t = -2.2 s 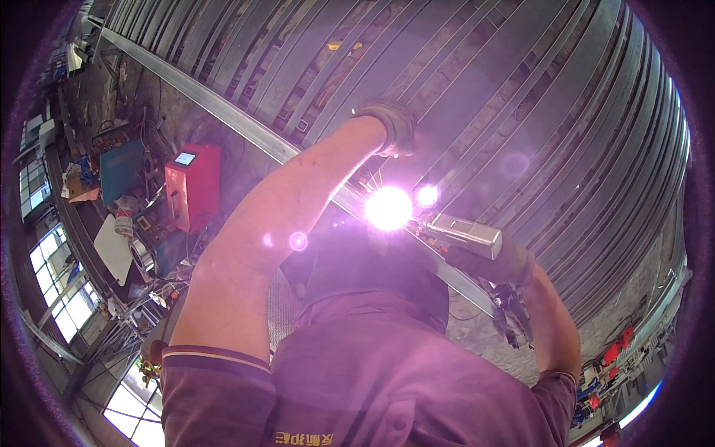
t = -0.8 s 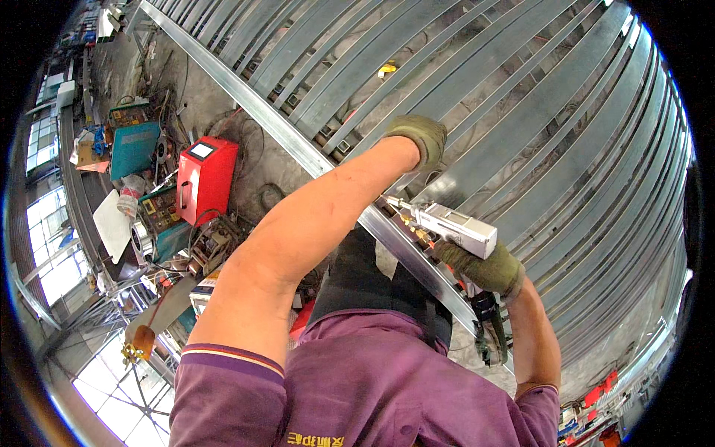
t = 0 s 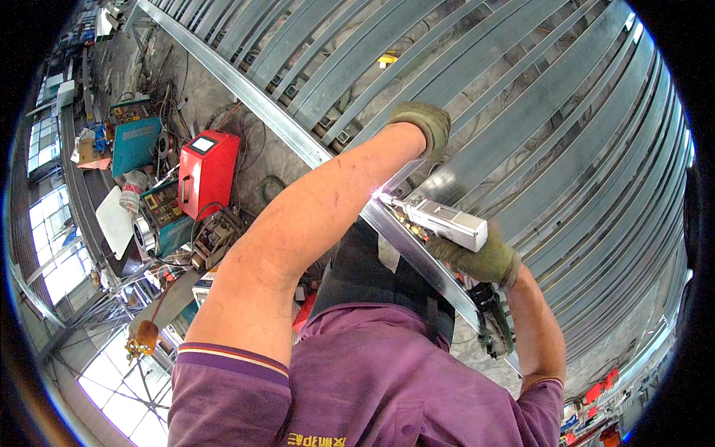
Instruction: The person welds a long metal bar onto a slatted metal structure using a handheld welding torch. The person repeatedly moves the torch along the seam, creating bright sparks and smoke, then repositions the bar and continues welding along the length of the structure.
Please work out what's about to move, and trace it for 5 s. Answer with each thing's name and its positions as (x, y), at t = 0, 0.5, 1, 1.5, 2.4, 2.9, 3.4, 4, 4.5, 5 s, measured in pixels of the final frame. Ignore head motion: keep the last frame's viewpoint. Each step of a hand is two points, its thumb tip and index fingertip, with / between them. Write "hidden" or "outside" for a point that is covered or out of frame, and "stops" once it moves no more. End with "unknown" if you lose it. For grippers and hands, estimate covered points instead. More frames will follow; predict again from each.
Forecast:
silver handheld welding torch: (448, 223) (448, 225) (450, 227) (453, 230) (470, 239) (449, 193) (434, 161) (395, 155) (390, 159) (389, 161)
thin welding filler rod: (412, 168) (412, 168) (417, 168) (412, 130) (400, 60) (389, 63) (370, 54) (359, 118) stops
left hand: (432, 146)/(429, 135) (434, 148)/(431, 131) (436, 151)/(431, 133) (436, 149)/(431, 133) (413, 108)/(397, 101) (406, 111)/(387, 98) (380, 94)/(363, 87) (385, 98)/(372, 88) stops
right hand: (433, 250)/(432, 227) (434, 251)/(433, 225) (438, 252)/(436, 231) (439, 251)/(437, 233) (453, 266)/(453, 244) (432, 220)/(433, 202) (413, 191)/(411, 172) (374, 179)/(375, 166) (367, 183)/(370, 169) (366, 183)/(370, 171)

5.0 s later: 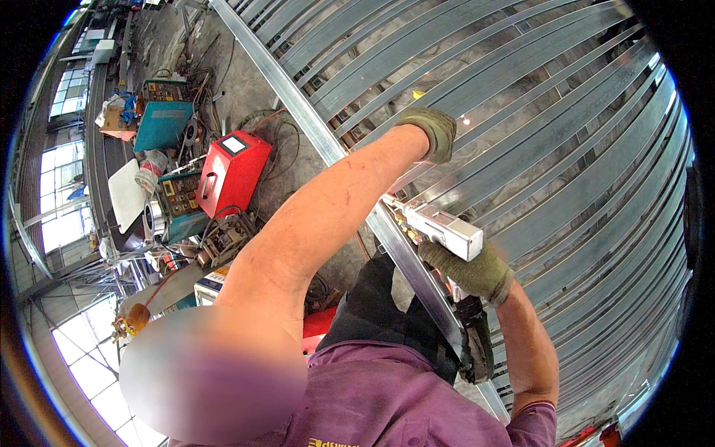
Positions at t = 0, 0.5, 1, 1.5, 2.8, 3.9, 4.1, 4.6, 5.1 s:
silver handheld welding torch: (447, 231) (449, 233) (452, 235) (452, 238) (437, 201) (428, 190) (422, 191) stops
thin welding filler rod: (412, 170) (413, 170) hidden hidden hidden (380, 147) (379, 149) (388, 149) (387, 148)
left hand: (445, 156)/(433, 141) (444, 155)/(434, 139) (447, 155)/(435, 137) (447, 153)/(436, 139) (397, 132)/(389, 123) (402, 135)/(400, 128) (400, 134)/(401, 127) (401, 127)/(405, 121) (400, 125)/(405, 119)
right hand: (423, 250)/(424, 235) (425, 253)/(427, 237) (428, 256)/(428, 225) (433, 257)/(430, 233) (418, 218)/(414, 193) (406, 214)/(411, 199) (399, 213)/(404, 197) (395, 207)/(399, 188) (395, 209)/(401, 196)

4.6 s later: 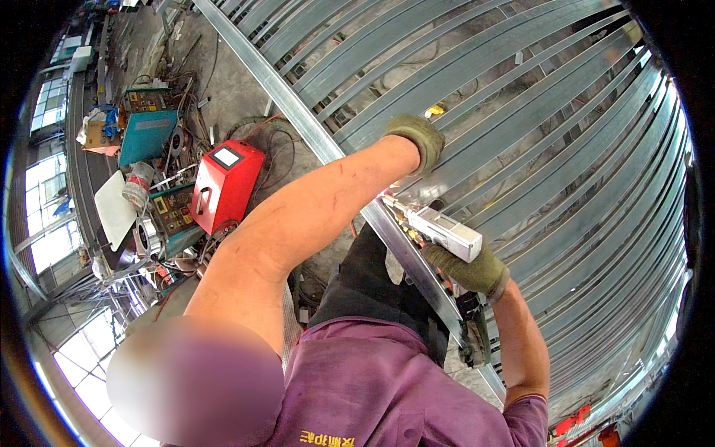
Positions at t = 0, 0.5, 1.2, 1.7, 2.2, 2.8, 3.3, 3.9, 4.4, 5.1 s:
silver handheld welding torch: (447, 232) (447, 234) (450, 236) (453, 237) (455, 238) (457, 241) (459, 244) (460, 246) (460, 249) (463, 254)
right hand: (428, 253)/(428, 231) (428, 254)/(429, 238) (433, 255)/(432, 234) (437, 257)/(435, 238) (438, 257)/(437, 244) (440, 262)/(439, 246) (442, 264)/(439, 246) (444, 264)/(439, 252) (447, 269)/(443, 252) (450, 272)/(447, 261)

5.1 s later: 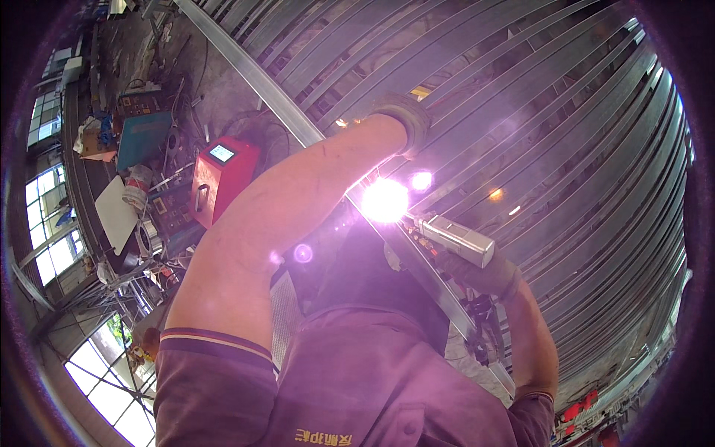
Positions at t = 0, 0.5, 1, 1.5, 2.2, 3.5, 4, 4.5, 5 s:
silver handheld welding torch: (458, 239) (455, 241) (465, 266) (440, 207) (426, 199) (427, 205) (429, 207) (442, 223) (417, 170)
thin welding filler rod: (387, 165) (387, 165) (421, 99) (389, 142) (383, 146) hidden hidden (390, 145) (409, 55)
left hand: (407, 145)/(409, 128) (408, 146)/(405, 131) (410, 126)/(394, 112) (406, 126)/(407, 119) (408, 124)/(410, 119) (404, 123)/(437, 96) (403, 122)/(438, 96) (407, 126)/(405, 121) (397, 92)/(392, 82)
right hand: (445, 259)/(442, 247) (443, 263)/(441, 250) (445, 290)/(449, 274) (415, 231)/(422, 212) (407, 224)/(408, 203) (415, 228)/(416, 209) (416, 230)/(416, 213) (422, 249)/(428, 229) (391, 199)/(399, 179)

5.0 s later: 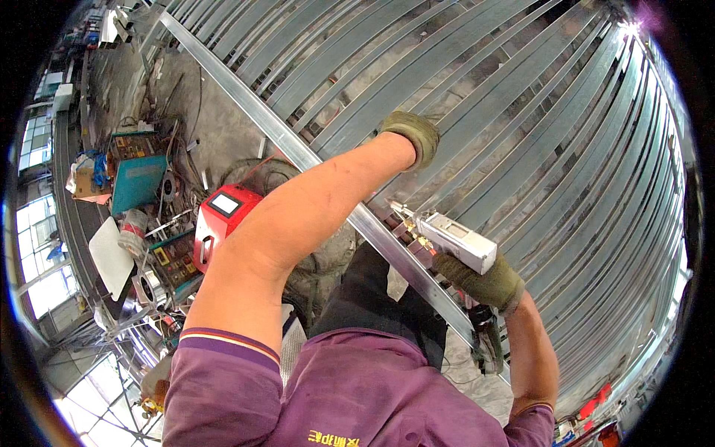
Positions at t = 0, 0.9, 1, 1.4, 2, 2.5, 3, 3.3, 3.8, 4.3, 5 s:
silver handheld welding torch: (458, 240) (431, 225) (430, 226) (430, 226) (433, 228) (436, 231) (437, 233) (439, 235) (434, 242) (441, 245) (447, 245)
left hand: (424, 157)/(416, 145) (424, 158)/(412, 141) (425, 159)/(413, 141) (424, 160)/(417, 139) (424, 157)/(421, 138) (422, 161)/(419, 140) (424, 162)/(439, 121) (421, 159)/(423, 136) (433, 161)/(442, 116) (430, 161)/(440, 125) (423, 163)/(420, 140)
right hand: (440, 269)/(441, 248) (416, 249)/(413, 232) (415, 250)/(412, 232) (415, 252)/(414, 235) (416, 253)/(414, 236) (420, 254)/(418, 235) (425, 254)/(422, 238) (427, 257)/(422, 241) (426, 266)/(422, 248) (429, 269)/(426, 252) (436, 265)/(430, 253)

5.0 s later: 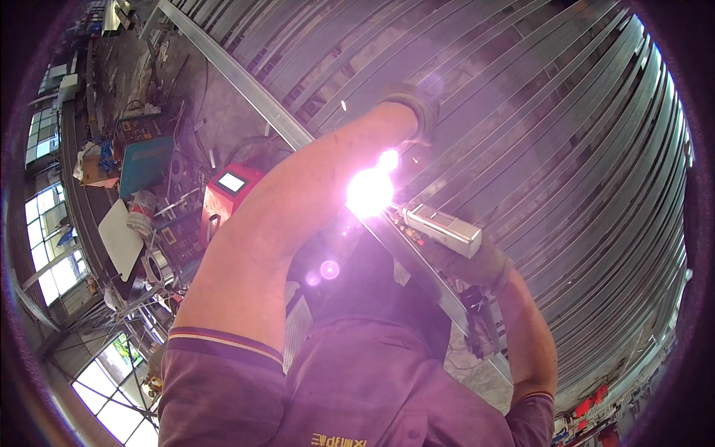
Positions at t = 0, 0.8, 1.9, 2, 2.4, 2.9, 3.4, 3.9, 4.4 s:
silver handheld welding torch: (445, 228) (446, 231) (448, 236) (449, 237) (452, 239) (470, 237) (433, 189) (419, 181) (410, 179)
left hand: (423, 141)/(421, 117) (420, 138)/(416, 123) (416, 137)/(414, 120) (417, 137)/(415, 120) (423, 135)/(419, 115) (401, 95)/(382, 86) (408, 112)/(396, 102) (409, 113)/(403, 103) (406, 113)/(403, 103)
right hand: (432, 249)/(427, 236) (435, 251)/(432, 237) (436, 258)/(434, 244) (437, 259)/(435, 245) (436, 262)/(437, 245) (445, 271)/(450, 243) (412, 215)/(414, 193) (400, 211)/(398, 191) (388, 205)/(390, 188)

